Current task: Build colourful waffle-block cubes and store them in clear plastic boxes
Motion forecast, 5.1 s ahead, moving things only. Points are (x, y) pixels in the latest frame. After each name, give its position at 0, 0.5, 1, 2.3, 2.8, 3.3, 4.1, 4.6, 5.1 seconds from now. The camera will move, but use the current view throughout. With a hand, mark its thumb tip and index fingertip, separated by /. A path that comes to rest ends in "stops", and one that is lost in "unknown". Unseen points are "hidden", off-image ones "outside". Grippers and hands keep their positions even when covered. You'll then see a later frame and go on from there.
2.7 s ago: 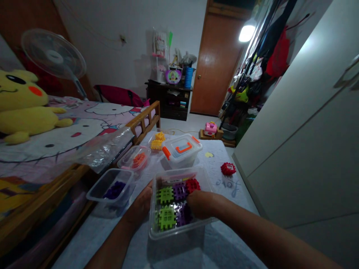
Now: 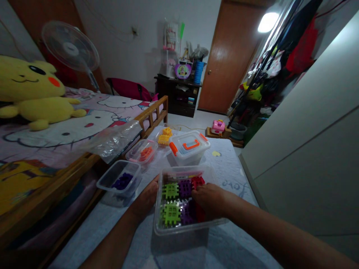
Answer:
large clear plastic box: (187, 200) (187, 201) (187, 201) (189, 201) (192, 195) stops
red waffle-block stack: (197, 182) (197, 182) (197, 182) (200, 187) (203, 187) (202, 185) stops
purple waffle-block stack: (187, 212) (187, 212) (187, 212) (188, 211) (189, 205) (188, 204) stops
left hand: (164, 185)/(172, 174) (163, 185)/(170, 177) (164, 184)/(172, 174) (158, 186)/(162, 173) (153, 190)/(168, 179) (173, 196)/(171, 183) (169, 194)/(169, 184) (170, 195)/(170, 184) (170, 195)/(168, 180)
right hand: (201, 213)/(197, 202) (204, 207)/(199, 206) (204, 203)/(198, 207) (224, 189)/(214, 193) (231, 194)/(220, 187) (229, 197)/(218, 188) (225, 197)/(215, 185) (222, 197)/(215, 184) (218, 198)/(213, 181)

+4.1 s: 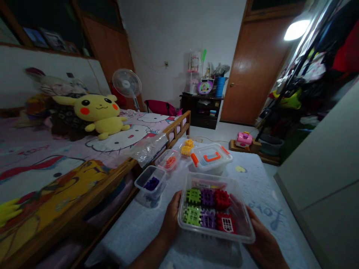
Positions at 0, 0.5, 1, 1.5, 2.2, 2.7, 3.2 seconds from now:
large clear plastic box: (213, 208) (212, 207) (213, 207) (218, 219) (237, 236) (242, 234) (248, 205)
red waffle-block stack with white window: (226, 223) (226, 224) (227, 224) (237, 227) (254, 228) (252, 216) (250, 190)
red waffle-block stack: (222, 199) (222, 200) (222, 200) (224, 202) (232, 202) (229, 203) (229, 186)
purple waffle-block stack: (209, 219) (208, 218) (209, 218) (219, 231) (241, 242) (248, 237) (253, 210)
right hand: (251, 219)/(239, 204) (247, 218)/(239, 202) (242, 218)/(237, 198) (248, 215)/(239, 196) (258, 215)/(247, 198) (266, 210)/(251, 197) (272, 216)/(244, 211)

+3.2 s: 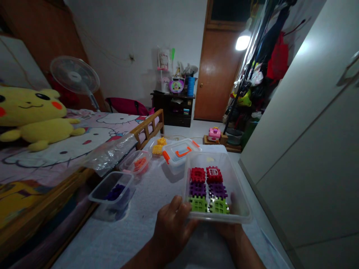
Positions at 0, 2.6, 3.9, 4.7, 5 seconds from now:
large clear plastic box: (213, 188) (168, 201) (229, 179) (219, 147) (216, 143)
red waffle-block stack with white window: (214, 175) (179, 182) stops
red waffle-block stack: (197, 176) (162, 184) (166, 183) stops
purple waffle-block stack: (217, 191) hidden (178, 197) stops
left hand: (198, 214)/(191, 211) (149, 198)/(154, 191) (228, 210)/(242, 196) (171, 155)/(163, 152) (171, 154)/(165, 151)
right hand: (232, 192)/(211, 194) (195, 215)/(196, 197) (255, 199)/(243, 187) (233, 154)/(230, 152) (226, 148)/(224, 146)

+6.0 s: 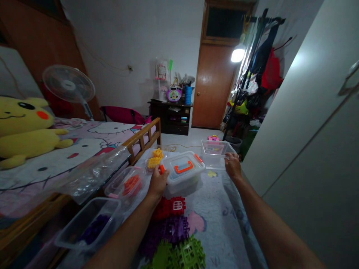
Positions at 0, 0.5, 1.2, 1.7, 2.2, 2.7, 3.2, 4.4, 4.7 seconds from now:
clear box with orange latches: (182, 174) (182, 175) (183, 174) (188, 175) (197, 184) (197, 183) (199, 185) (192, 179) (198, 179)
clear lid with orange handle: (182, 167) (183, 168) (184, 167) (189, 169) (197, 177) (197, 178) (203, 174) (213, 187) (248, 223)
left hand: (168, 170)/(166, 165) (168, 170)/(167, 165) (167, 168)/(162, 165) (171, 167)/(170, 167) (175, 168)/(177, 176) (174, 170)/(176, 169) (182, 172)/(180, 164) (177, 174)/(176, 172) (181, 174)/(177, 175)
right hand: (226, 158)/(224, 155) (225, 156)/(222, 154) (209, 160)/(207, 163) (205, 160)/(203, 165) (217, 171)/(216, 181) (218, 172)/(219, 179) (223, 171)/(221, 171) (222, 183)/(215, 181) (249, 208)/(238, 206)

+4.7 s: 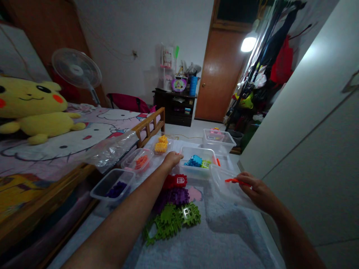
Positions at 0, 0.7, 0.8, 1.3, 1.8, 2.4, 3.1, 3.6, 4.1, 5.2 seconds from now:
clear box with orange latches: (198, 162) (194, 155) (194, 156) (189, 171) (188, 177) (192, 172) (178, 183) (195, 169) (198, 167) (192, 160)
clear lid with orange handle: (234, 187) (222, 196) (222, 197) (217, 200) stops
blue waffle-block stack: (194, 161) (191, 156) (190, 159) (183, 170) (183, 173) (184, 175) (178, 179) (173, 179) (169, 183) (175, 183)
lime waffle-block stack: (206, 164) (206, 158) (205, 160) (199, 172) (198, 178) (195, 183) (191, 189) (184, 198) (182, 203) (183, 206)
left hand: (184, 157)/(180, 158) (181, 153)/(174, 156) (179, 154)/(172, 158) (168, 169)/(162, 171) (167, 169)/(167, 167) (169, 175)/(166, 166) (181, 186)/(180, 181) (184, 197)/(181, 177) (180, 205)/(168, 174) (176, 185)/(175, 170)
right hand: (238, 184)/(230, 183) (225, 196)/(220, 194) (224, 195)/(220, 191) (211, 183)/(208, 175) (205, 195)/(204, 187) (201, 198)/(200, 193) (196, 207)/(190, 203) (204, 199)/(202, 195) (212, 184)/(212, 178) (211, 161)/(210, 164)

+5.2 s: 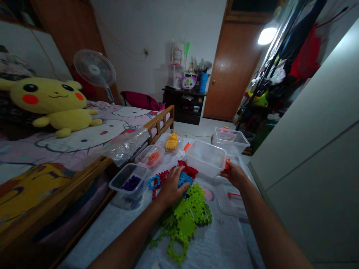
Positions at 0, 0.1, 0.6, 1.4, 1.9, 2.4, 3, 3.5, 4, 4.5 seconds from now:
clear lid with orange handle: (234, 200) (234, 200) (234, 200) (251, 201) (227, 150) (207, 149) (210, 149) stops
blue waffle-block stack: (185, 180) (185, 180) (190, 184) (186, 189) stops
left hand: (188, 183)/(186, 168) (189, 183)/(189, 169) (197, 190)/(199, 175) (194, 167)/(197, 165) (184, 148)/(186, 148) (189, 144)/(190, 148) (194, 148)/(191, 147) (193, 149)/(195, 147) (193, 149)/(195, 147) (182, 165)/(180, 160)
right hand: (223, 161)/(222, 163) (223, 159)/(222, 162) (233, 164)/(232, 164) (246, 195)/(242, 196) (225, 151)/(221, 151) (209, 149)/(207, 152) (231, 157)/(237, 152) (224, 160)/(225, 153) (221, 159)/(224, 154) (224, 159)/(224, 160)

